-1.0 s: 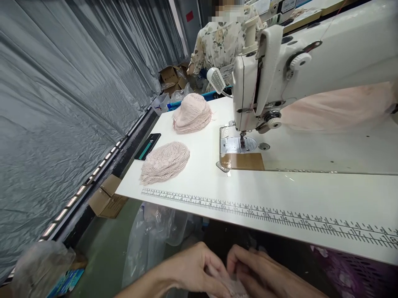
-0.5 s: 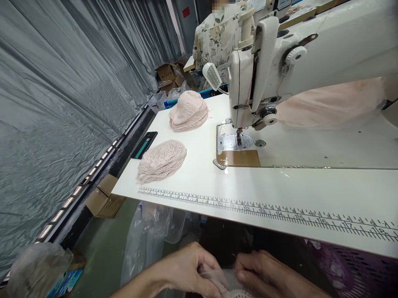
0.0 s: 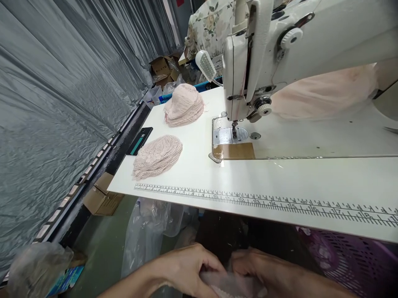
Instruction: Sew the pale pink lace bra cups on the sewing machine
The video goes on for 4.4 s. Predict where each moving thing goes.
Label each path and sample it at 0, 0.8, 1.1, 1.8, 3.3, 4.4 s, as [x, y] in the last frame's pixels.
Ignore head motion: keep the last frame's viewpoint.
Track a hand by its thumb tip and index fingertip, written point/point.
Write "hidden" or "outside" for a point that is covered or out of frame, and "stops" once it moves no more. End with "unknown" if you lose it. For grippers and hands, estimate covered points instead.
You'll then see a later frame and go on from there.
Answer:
pale pink lace cup with sheer mesh: [233, 287] [236, 288] [240, 287] [231, 284] [221, 276] [208, 267]
left hand: outside/[227, 293] outside outside outside/[224, 293] [203, 287]/[194, 276] [189, 280]/[177, 274]
right hand: outside outside outside [251, 297]/[249, 288] [248, 280]/[245, 275] [246, 278]/[234, 265]

